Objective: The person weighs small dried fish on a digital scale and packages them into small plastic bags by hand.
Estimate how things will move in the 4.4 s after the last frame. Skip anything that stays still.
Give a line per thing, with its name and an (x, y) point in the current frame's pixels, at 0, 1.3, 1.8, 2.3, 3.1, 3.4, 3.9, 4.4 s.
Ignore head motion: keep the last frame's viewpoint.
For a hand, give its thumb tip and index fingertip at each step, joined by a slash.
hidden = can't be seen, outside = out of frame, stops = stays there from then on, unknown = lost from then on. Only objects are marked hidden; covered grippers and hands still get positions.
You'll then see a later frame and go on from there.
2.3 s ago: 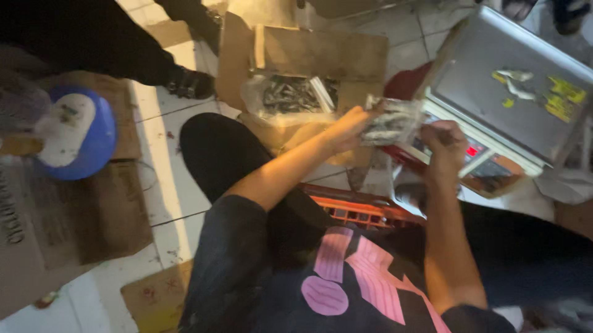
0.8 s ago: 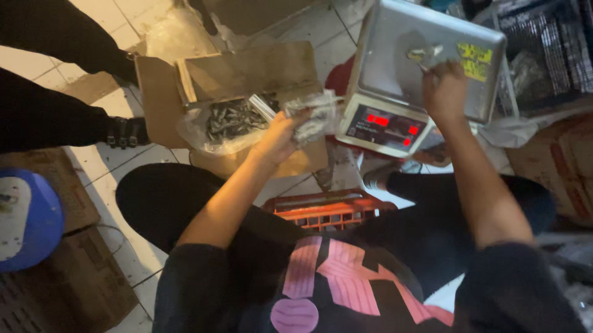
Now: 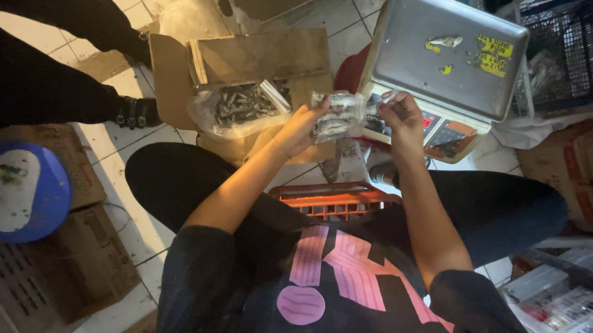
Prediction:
small clear plastic bag of dried fish: (336, 117) (333, 108) (332, 98) (334, 101) (338, 105) (341, 107) (350, 104) (348, 113)
small silver dried fish: (447, 42) (447, 42) (434, 75) (422, 107) (385, 109) (381, 111) hidden hidden
left hand: (324, 99)/(340, 99) (321, 96)/(331, 97) (315, 87)/(330, 85) (333, 104)/(335, 91) (333, 104)/(340, 95) (335, 105)/(343, 98) (349, 122)/(351, 96) (343, 119)/(344, 99)
right hand: (380, 108)/(386, 101) (432, 80)/(434, 68) (459, 67)/(459, 63) (434, 117)/(443, 108) (402, 102)/(399, 105) (395, 105)/(392, 108) (398, 106)/(397, 107) (389, 110)/(388, 112)

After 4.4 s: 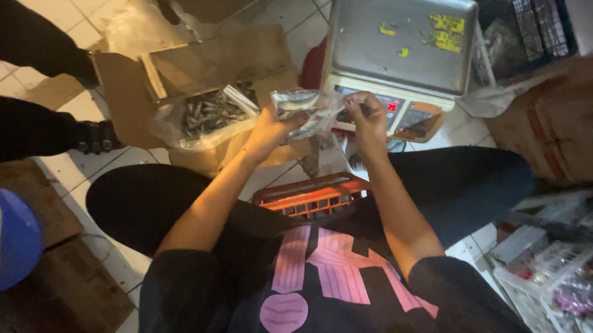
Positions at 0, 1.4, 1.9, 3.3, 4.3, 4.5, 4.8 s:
small clear plastic bag of dried fish: (307, 113) (301, 105) (314, 107) (325, 108) (332, 159) (323, 156) (317, 164)
left hand: (303, 120)/(300, 99) (303, 121)/(301, 95) (310, 127)/(308, 93) (334, 120)/(336, 115) (327, 150)/(328, 156) (327, 147)/(334, 157) (317, 159)/(319, 170)
right hand: (347, 103)/(347, 105) (332, 123)/(334, 107) (350, 91)/(351, 78) (311, 80)/(311, 86) (329, 122)/(321, 123) (325, 118)/(315, 139) (319, 178)/(306, 132)

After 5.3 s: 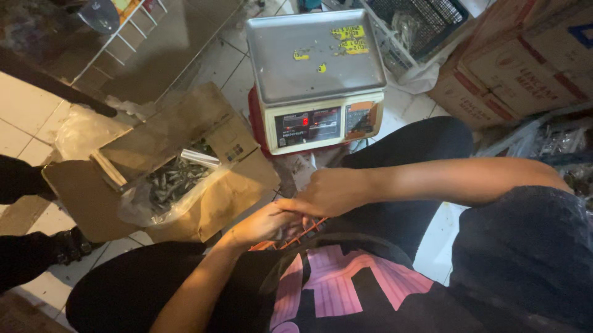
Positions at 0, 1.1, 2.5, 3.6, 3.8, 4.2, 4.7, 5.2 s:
small clear plastic bag of dried fish: (298, 220) (278, 190) (276, 193) (274, 193) (273, 189) (255, 177) (258, 171) (257, 179)
left hand: (300, 214)/(316, 216) (278, 175)/(278, 170) (266, 173)/(271, 170) (267, 181)/(270, 169) (264, 175)/(266, 169) (255, 176)/(254, 170) (260, 174)/(254, 164) (259, 177)/(259, 173)
right hand: (308, 218)/(279, 202) (291, 189)/(285, 185) (278, 170)/(278, 166) (273, 171)/(275, 159) (275, 171)/(273, 163) (264, 171)/(258, 164) (260, 164)/(260, 165) (264, 181)/(257, 171)

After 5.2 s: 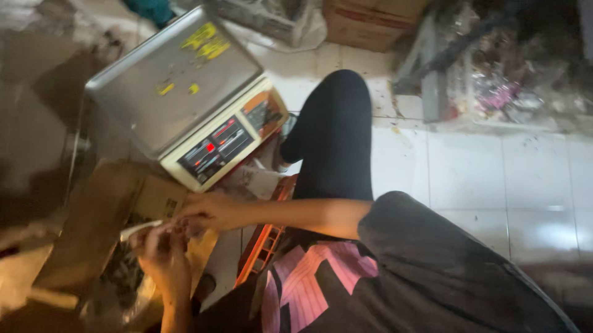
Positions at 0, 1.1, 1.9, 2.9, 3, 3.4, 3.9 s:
small clear plastic bag of dried fish: (181, 231) (201, 238) (181, 223) hidden hidden hidden hidden
left hand: (179, 230)/(176, 226) (183, 219)/(180, 208) (154, 218)/(163, 207) (158, 280)/(143, 281) (171, 282)/(156, 282) (186, 281)/(167, 280) (170, 287)/(147, 284)
right hand: (192, 226)/(179, 221) (175, 212)/(178, 214) (197, 238)/(164, 204) unknown

